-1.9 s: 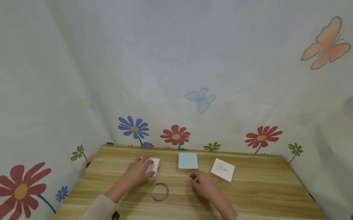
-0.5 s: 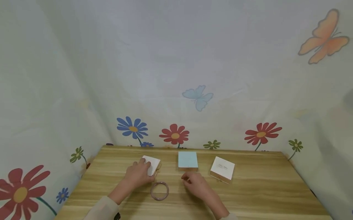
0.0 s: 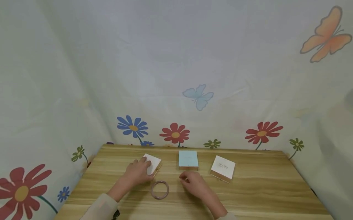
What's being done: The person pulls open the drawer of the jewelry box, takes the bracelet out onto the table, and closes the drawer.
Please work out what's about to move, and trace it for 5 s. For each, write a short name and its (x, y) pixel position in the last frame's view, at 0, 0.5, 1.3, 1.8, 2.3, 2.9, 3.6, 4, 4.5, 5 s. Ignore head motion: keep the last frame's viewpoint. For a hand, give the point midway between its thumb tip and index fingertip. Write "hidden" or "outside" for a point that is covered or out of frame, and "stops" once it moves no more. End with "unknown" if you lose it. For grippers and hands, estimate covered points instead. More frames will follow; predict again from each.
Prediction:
left hand: (149, 168) (148, 168) (150, 167) (152, 167) (153, 164) (154, 163) stops
right hand: (177, 177) (177, 178) (185, 176) (185, 176) (186, 175) (189, 176) (190, 177) (192, 177) (186, 175) (185, 174)

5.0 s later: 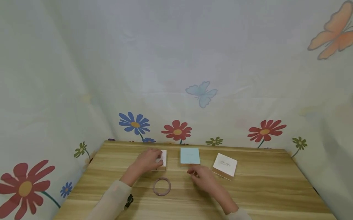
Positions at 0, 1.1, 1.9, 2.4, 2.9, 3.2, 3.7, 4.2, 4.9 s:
light blue jewelry box with drawer: (190, 157) (190, 157) (190, 157) (190, 158) (188, 160) (186, 162) stops
left hand: (158, 159) (175, 151) (186, 153) (186, 155) (183, 157) (180, 159) (180, 160) (182, 166) (185, 164)
right hand: (186, 171) (188, 172) (189, 173) (190, 175) (193, 177) stops

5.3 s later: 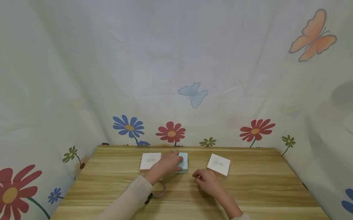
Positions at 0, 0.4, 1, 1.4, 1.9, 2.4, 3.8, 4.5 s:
right hand: (190, 175) (190, 176) (189, 175) (187, 173) (185, 169) (186, 163) (183, 160) (183, 161)

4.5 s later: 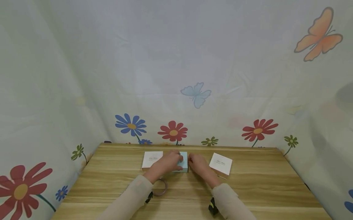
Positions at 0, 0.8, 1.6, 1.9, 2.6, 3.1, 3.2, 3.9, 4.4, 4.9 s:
light blue jewelry box with drawer: (178, 161) (181, 161) (182, 161) (183, 162) stops
right hand: (185, 159) (191, 160) (196, 160) (198, 159) (200, 158) (203, 160) (203, 160) (202, 159) (200, 156) (195, 156)

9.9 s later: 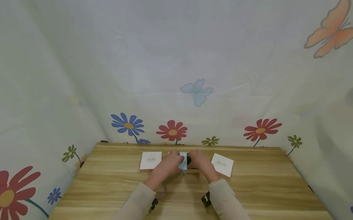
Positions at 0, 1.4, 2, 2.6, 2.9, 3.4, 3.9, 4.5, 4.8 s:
pale gray bangle bracelet: hidden (192, 163) (189, 171) (188, 176) (186, 179) (184, 181) (183, 182) stops
right hand: (185, 163) (184, 163) (182, 171) (182, 176) (180, 179) (179, 181) (179, 182) (178, 185) (179, 187)

